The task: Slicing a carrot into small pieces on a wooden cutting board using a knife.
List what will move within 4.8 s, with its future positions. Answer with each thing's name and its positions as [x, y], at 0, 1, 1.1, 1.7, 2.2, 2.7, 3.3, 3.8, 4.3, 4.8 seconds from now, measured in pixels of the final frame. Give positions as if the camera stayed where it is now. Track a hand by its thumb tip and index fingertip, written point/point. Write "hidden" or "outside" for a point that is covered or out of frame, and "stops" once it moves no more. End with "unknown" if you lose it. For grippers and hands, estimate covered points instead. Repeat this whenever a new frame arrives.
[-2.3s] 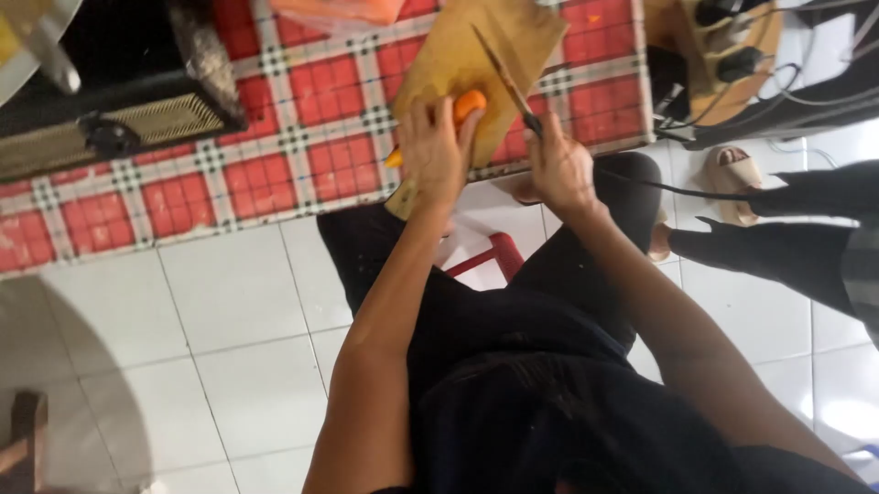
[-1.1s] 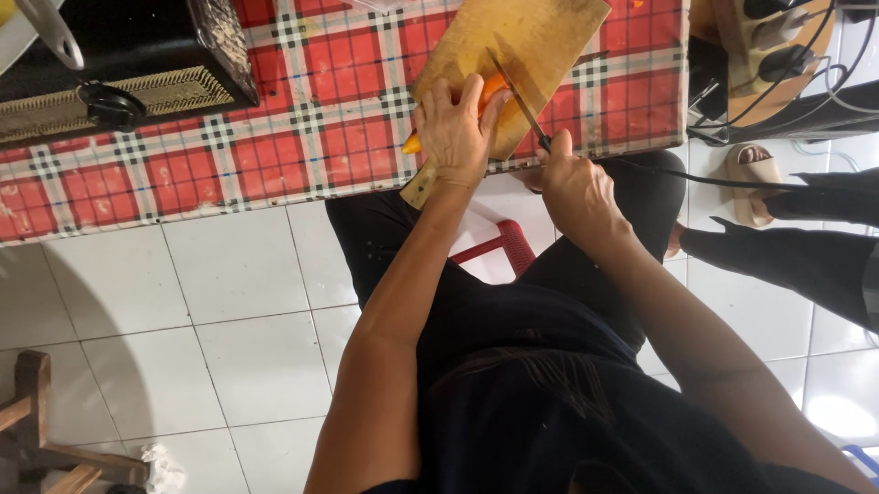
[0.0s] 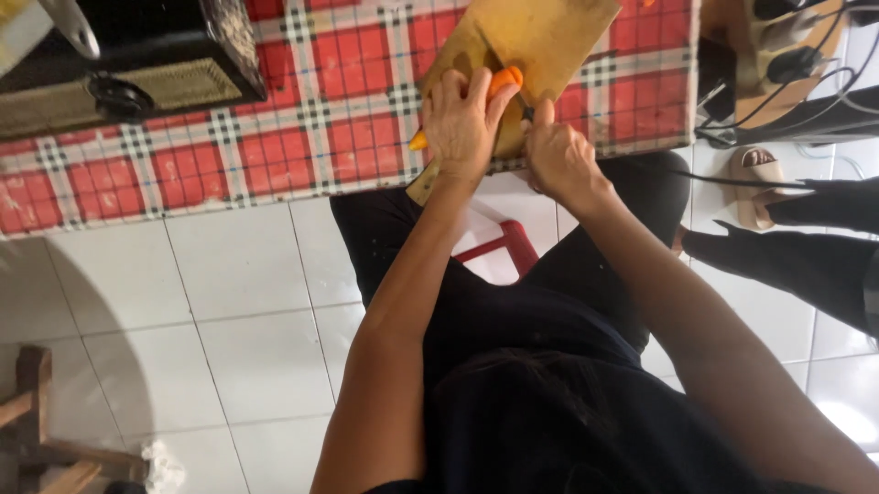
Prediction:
kitchen knife with black handle: [518, 93] [558, 147] [560, 152] [566, 164] [553, 150] [516, 114] [506, 109] [508, 109] [506, 103] [495, 94]
carrot, main thick part: [474, 104] [470, 100] [469, 100] [461, 102] [463, 99] [493, 93] [491, 90] [489, 87] [489, 81] [486, 77]
left hand: [516, 88]/[485, 85] [532, 86]/[514, 71] [531, 84]/[514, 72] unknown
right hand: [525, 125]/[537, 117] [553, 187]/[563, 180] [553, 193]/[562, 189] [563, 201]/[564, 201] [558, 197]/[557, 190] [538, 157]/[550, 159] [532, 155]/[543, 158] [527, 148]/[544, 152] [524, 144]/[544, 142] [514, 129]/[531, 138]

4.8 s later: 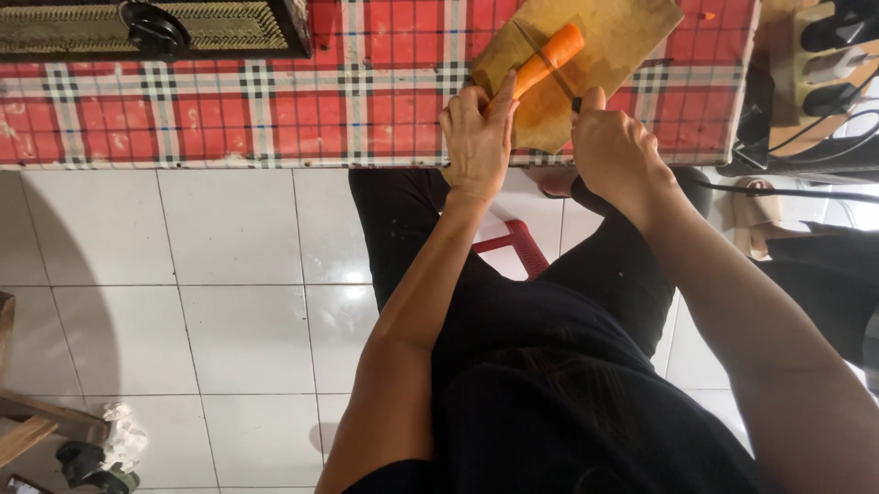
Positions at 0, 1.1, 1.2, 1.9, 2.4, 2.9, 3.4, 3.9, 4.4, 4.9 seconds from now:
kitchen knife with black handle: [560, 80] [551, 70] [549, 71] [551, 78] [550, 75] [550, 84] [548, 109] [544, 103] [538, 103] [530, 103]
carrot, main thick part: [538, 65] [536, 57] [534, 60] [532, 67] [535, 67] [540, 67] [542, 70] [542, 68] [548, 57] [570, 48]
left hand: [513, 102]/[512, 72] [514, 100]/[508, 68] [515, 100]/[506, 66] [492, 122]/[481, 107] [498, 130]/[486, 114] [505, 125]/[492, 110] [510, 127]/[494, 113] [505, 120]/[494, 101] [506, 116]/[493, 97] [525, 116]/[511, 99]
right hand: [574, 119]/[589, 130] [560, 114]/[571, 112] [556, 108]/[574, 110] [558, 106]/[576, 114] [560, 104]/[576, 115] [564, 127]/[584, 119] [562, 150]/[580, 151] [567, 151]/[580, 145] [557, 140]/[568, 137] [548, 146]/[557, 138]

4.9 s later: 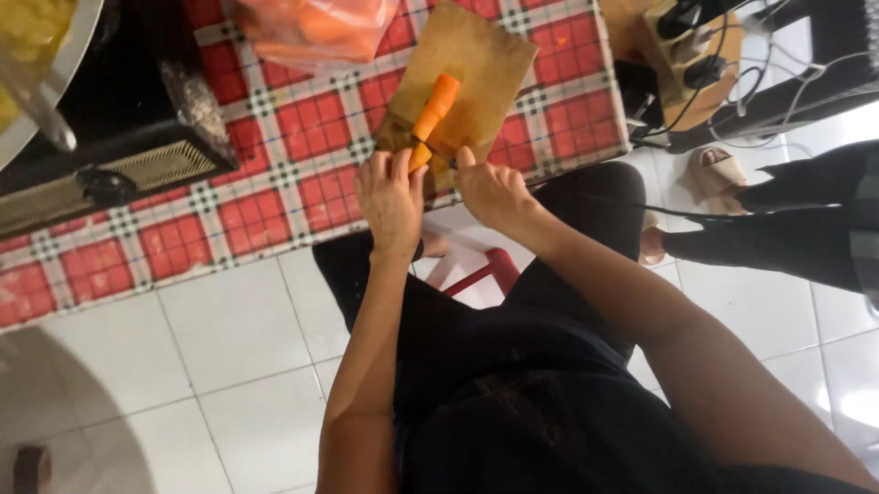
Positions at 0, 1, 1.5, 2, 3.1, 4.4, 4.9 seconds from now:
kitchen knife with black handle: [434, 152] [399, 179] [401, 159] [402, 147] [518, 77] [505, 133] [509, 155]
carrot, main thick part: [437, 106] [437, 106] [437, 106] [437, 106] [437, 106] [435, 102] [450, 68]
thin carrot tip piece: [418, 156] [387, 165] [383, 164] [383, 164] [404, 152] hidden hidden
left hand: [426, 166]/[409, 156] [384, 159]/[379, 168] [378, 161]/[387, 167] [389, 160]/[389, 162] [424, 153]/[404, 135] [442, 130]/[406, 105] [458, 86]/[440, 55]
right hand: [463, 183]/[468, 174] [425, 210]/[409, 175] [429, 188]/[412, 144] [430, 180]/[418, 141] [524, 104]/[521, 119] [503, 175]/[503, 152] [510, 194]/[511, 196]

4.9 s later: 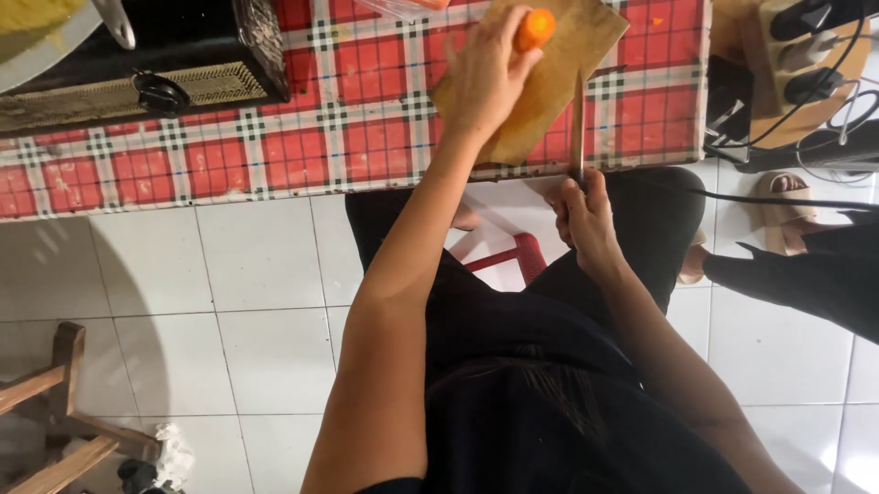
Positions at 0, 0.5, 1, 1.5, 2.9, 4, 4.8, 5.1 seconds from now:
kitchen knife with black handle: [577, 137] [574, 122] [572, 124] [567, 128] [559, 118] [563, 122] [556, 127] [549, 116]
carrot, main thick part: [536, 29] [524, 79] [524, 79] [524, 79] [518, 95] [526, 91] stops
left hand: [539, 50]/[528, 11] [514, 107]/[508, 65] [482, 73]/[474, 43] [472, 68]/[454, 39] [532, 107]/[509, 90] [530, 89]/[526, 85] [529, 87]/[522, 88] [530, 89]/[517, 98]

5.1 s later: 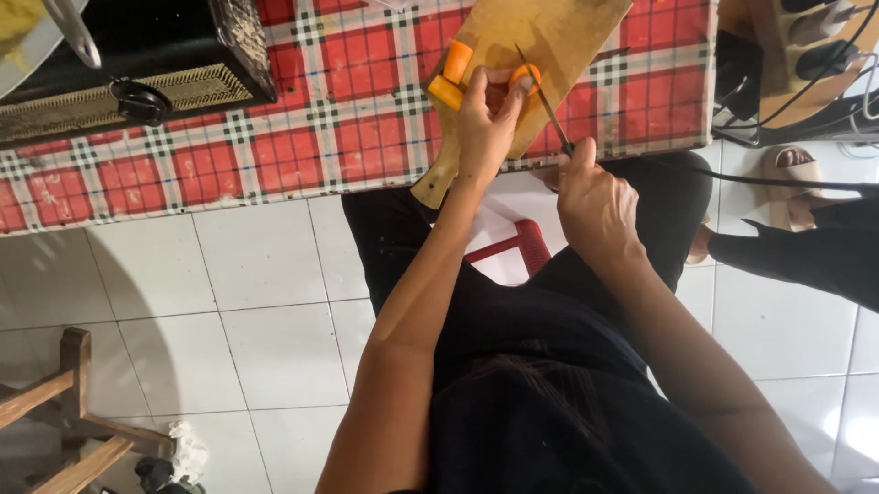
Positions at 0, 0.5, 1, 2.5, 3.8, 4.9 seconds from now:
right hand: [564, 161]/[579, 174] [562, 164]/[575, 178] [562, 160]/[578, 175] [560, 154]/[579, 160] [573, 161]/[574, 171] [565, 148]/[581, 153]

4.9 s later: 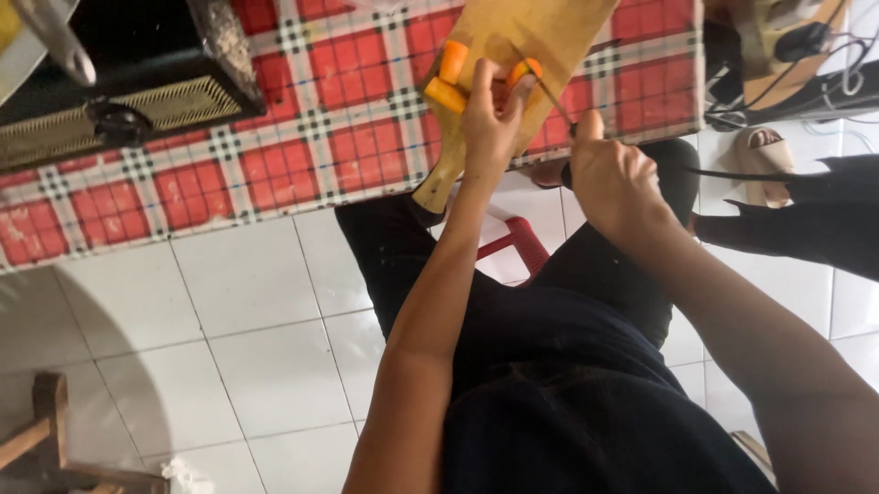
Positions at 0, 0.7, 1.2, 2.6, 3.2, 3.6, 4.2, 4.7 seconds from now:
kitchen knife with black handle: [552, 99] [552, 98] [560, 95] [558, 96] [556, 89] [553, 86] [546, 82] [538, 85]
right hand: [574, 141]/[588, 145] [568, 149]/[579, 153] [578, 144]/[593, 148] [576, 141]/[597, 153] [576, 131]/[593, 146] [579, 123]/[592, 140] [561, 114]/[577, 125] [542, 114]/[557, 106]

